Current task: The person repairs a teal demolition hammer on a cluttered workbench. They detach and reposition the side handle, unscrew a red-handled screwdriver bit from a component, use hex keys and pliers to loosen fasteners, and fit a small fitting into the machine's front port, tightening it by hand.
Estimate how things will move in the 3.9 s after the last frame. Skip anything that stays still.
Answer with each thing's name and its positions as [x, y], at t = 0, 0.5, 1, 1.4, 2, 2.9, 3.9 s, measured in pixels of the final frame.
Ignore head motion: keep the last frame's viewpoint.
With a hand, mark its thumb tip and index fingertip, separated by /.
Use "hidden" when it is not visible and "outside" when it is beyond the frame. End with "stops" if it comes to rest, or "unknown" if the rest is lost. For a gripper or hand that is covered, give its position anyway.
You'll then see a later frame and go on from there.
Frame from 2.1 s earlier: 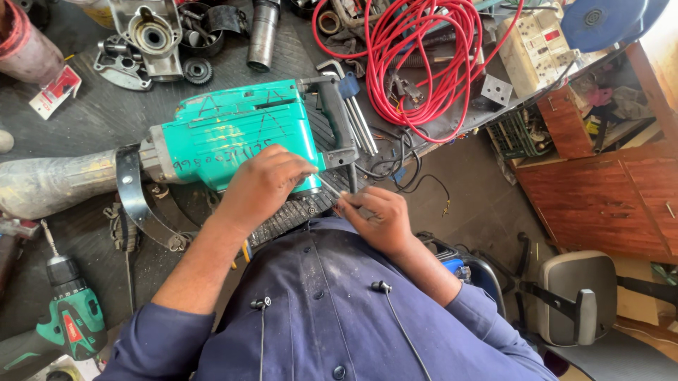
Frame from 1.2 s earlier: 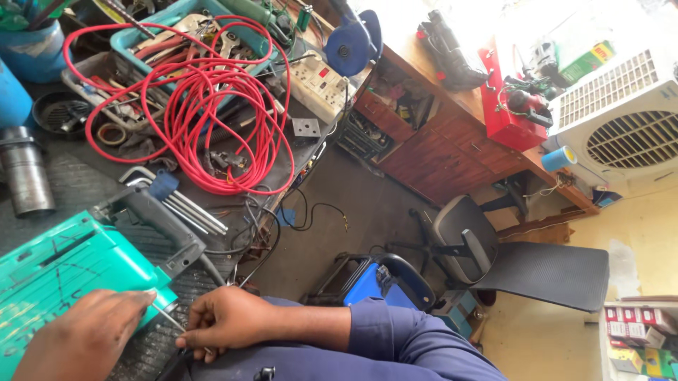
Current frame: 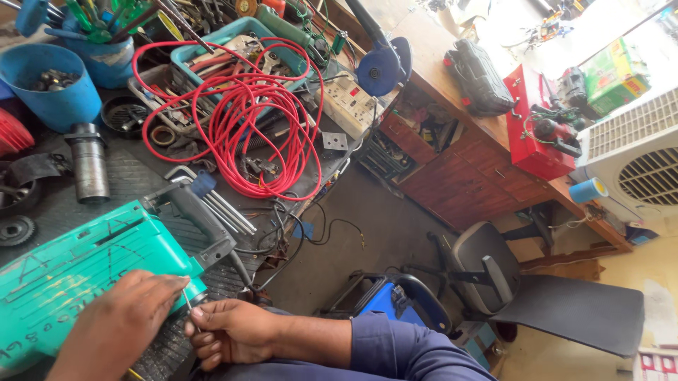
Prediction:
small silver hex key: [190, 305] [160, 296] [123, 286] [157, 278] [155, 289] [163, 274] [169, 271]
left hand: [174, 304]/[184, 276] [184, 307]/[144, 282] [173, 303]/[162, 286] [148, 285]/[146, 277] [147, 286]/[143, 283] [180, 283]/[169, 271] [179, 286]/[173, 274]
right hand: [195, 309]/[201, 333] [202, 275]/[240, 282] [121, 283]/[77, 265] [206, 227]/[196, 215] [221, 257]/[210, 254] [165, 267]/[160, 254] [175, 275]/[167, 268]

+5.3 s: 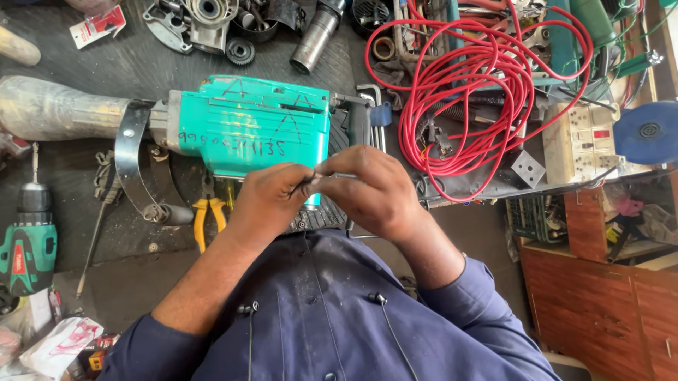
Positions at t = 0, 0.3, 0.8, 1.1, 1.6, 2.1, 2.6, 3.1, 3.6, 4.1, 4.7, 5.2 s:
small silver hex key: [317, 177] [316, 190] [330, 193] [322, 198] [314, 197] [316, 175] [291, 199] [246, 172] [246, 179] [250, 185] [282, 185] [278, 173]
left hand: [317, 188]/[314, 178] [318, 196]/[311, 187] [315, 195]/[316, 188] [315, 201]/[309, 186] [311, 195]/[306, 183] [326, 196]/[304, 184] [309, 196]/[316, 184] [269, 169]/[267, 164] [270, 175]/[272, 169] [271, 181]/[271, 175] [282, 191]/[291, 178] [281, 196]/[285, 190]
right hand: [318, 197]/[315, 181] [315, 198]/[317, 186] [329, 179]/[318, 166] [307, 204]/[311, 188] [305, 196]/[302, 184] [326, 188]/[321, 174] [312, 199]/[319, 185] [308, 196]/[310, 186] [391, 149]/[389, 139] [408, 140]/[415, 140] [348, 165]/[355, 144] [275, 159]/[266, 132]

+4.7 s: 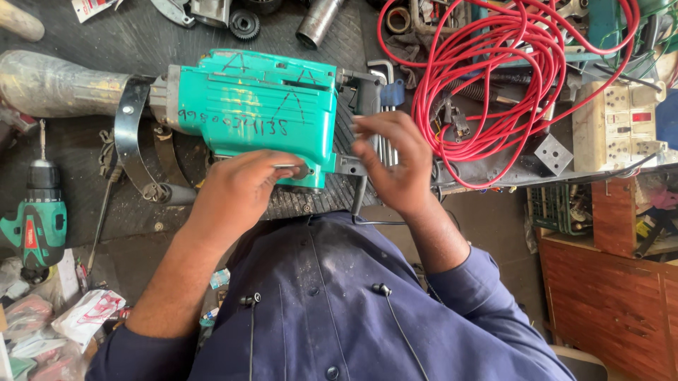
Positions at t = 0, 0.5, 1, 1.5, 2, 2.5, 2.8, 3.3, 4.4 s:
small silver hex key: [282, 166] [278, 153] [272, 154] [266, 155] [279, 150] [350, 139] [343, 179] [345, 185] [381, 167]
round metal cover plate: [300, 170] [300, 170] [300, 170] [300, 170] [300, 170] [300, 170] [297, 170] [296, 171] [323, 157]
left hand: [282, 172]/[291, 159] [283, 178]/[287, 172] [285, 172]/[287, 159] [281, 170]/[284, 156] [290, 173]/[282, 156] [300, 171]/[282, 163] [287, 176]/[287, 160] [276, 171]/[284, 161] [276, 160]/[275, 156]
right hand: [352, 146]/[359, 123] [275, 137]/[265, 109] [273, 179]/[260, 167] [269, 174]/[260, 163] [275, 165]/[275, 164] [324, 168]/[332, 154] [320, 179]/[319, 165] [322, 177]/[324, 168] [338, 169]/[341, 169]

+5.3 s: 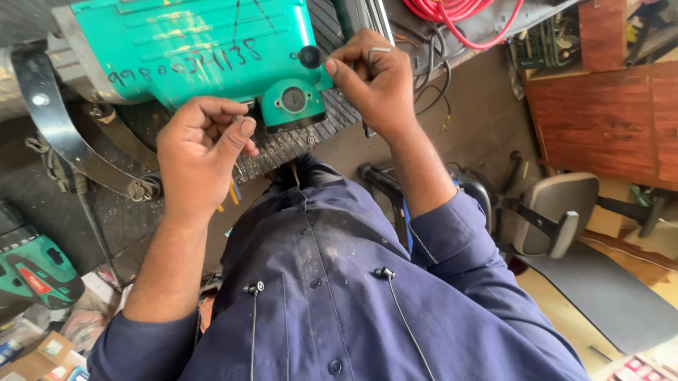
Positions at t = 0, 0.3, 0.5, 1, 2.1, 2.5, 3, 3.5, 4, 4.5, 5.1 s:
small silver hex key: [377, 53] [386, 44] [388, 34] [400, 185] [412, 225] [404, 220] [435, 158] [478, 70] [519, 14] [511, 10] outside
round metal cover plate: [310, 57] [320, 46] [323, 41] [363, 217] [405, 245] [395, 237] [387, 138] hidden hidden hidden hidden
left hand: [248, 121]/[243, 111] [251, 126]/[256, 113] [253, 159]/[251, 150] [338, 235]/[334, 230] [393, 242]/[387, 243] [381, 236]/[376, 238] [332, 205]/[329, 200] [382, 118]/[378, 113] outside outside [482, 21]/[472, 21]
right hand: [331, 67]/[335, 67] [339, 52]/[340, 51] [343, 44]/[344, 44] [379, 202]/[379, 199] [406, 243]/[401, 238] [397, 234]/[395, 230] [394, 148]/[393, 145] [447, 71]/[444, 71] [495, 21]/[494, 27] [493, 18]/[495, 22] outside

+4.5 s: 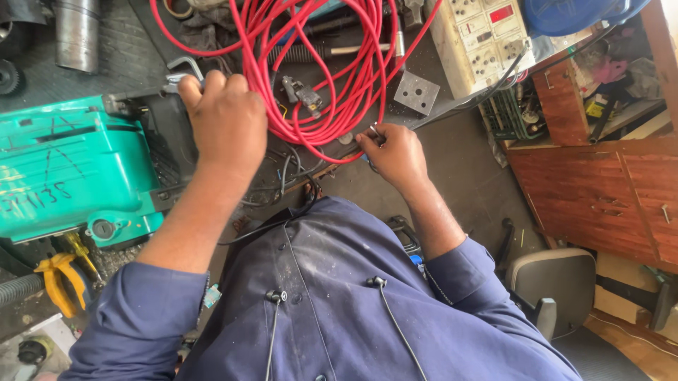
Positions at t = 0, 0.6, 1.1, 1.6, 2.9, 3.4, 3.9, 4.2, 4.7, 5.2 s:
small silver hex key: [375, 131] [342, 120] [388, 104] [236, 219] outside stops
yellow-handled screwdriver: [80, 250] [80, 250] [80, 250] hidden hidden [107, 246] [105, 194] [105, 197] hidden hidden
left hand: [248, 104]/[244, 113] [341, 143]/[333, 143] [326, 135]/[324, 125] [237, 234]/[227, 210] outside [73, 273]/[59, 252] [88, 230]/[75, 213] [89, 230]/[74, 212] [15, 278]/outside [53, 258]/[63, 242]
right hand: [358, 139]/[368, 139] [347, 122]/[343, 115] [387, 120]/[373, 109] [255, 236]/[260, 220] [101, 270]/[99, 258] [76, 276]/[55, 252] [68, 222]/[65, 201] [54, 233]/[69, 221] [114, 219]/[101, 190] [104, 239]/[76, 221]

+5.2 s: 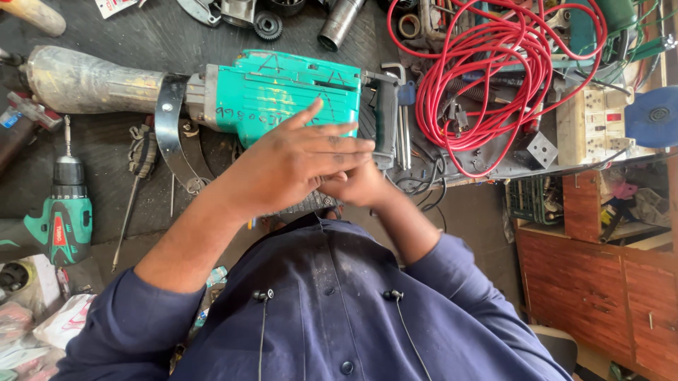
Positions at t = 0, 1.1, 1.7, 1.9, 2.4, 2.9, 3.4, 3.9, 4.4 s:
yellow-handled screwdriver: hidden hidden hidden hidden hidden [338, 150] [317, 165] [324, 172] [314, 184]
small black brush cap: hidden hidden hidden hidden hidden hidden [375, 144] [364, 156] [357, 172]
left hand: [333, 173]/[365, 163] [344, 170]/[374, 145] [335, 168]/[368, 136] [346, 165]/[371, 133] [347, 169]/[365, 142] [339, 159]/[354, 129] [321, 168]/[323, 151] [321, 172]/[320, 167] [318, 175]/[324, 165]
right hand: [313, 176]/[306, 154] [339, 165]/[343, 150] [334, 168]/[332, 155] [338, 165]/[340, 146] [335, 177]/[338, 153] [331, 177]/[337, 154] [371, 152]/[375, 139] [360, 165]/[366, 152] [359, 176]/[361, 165]

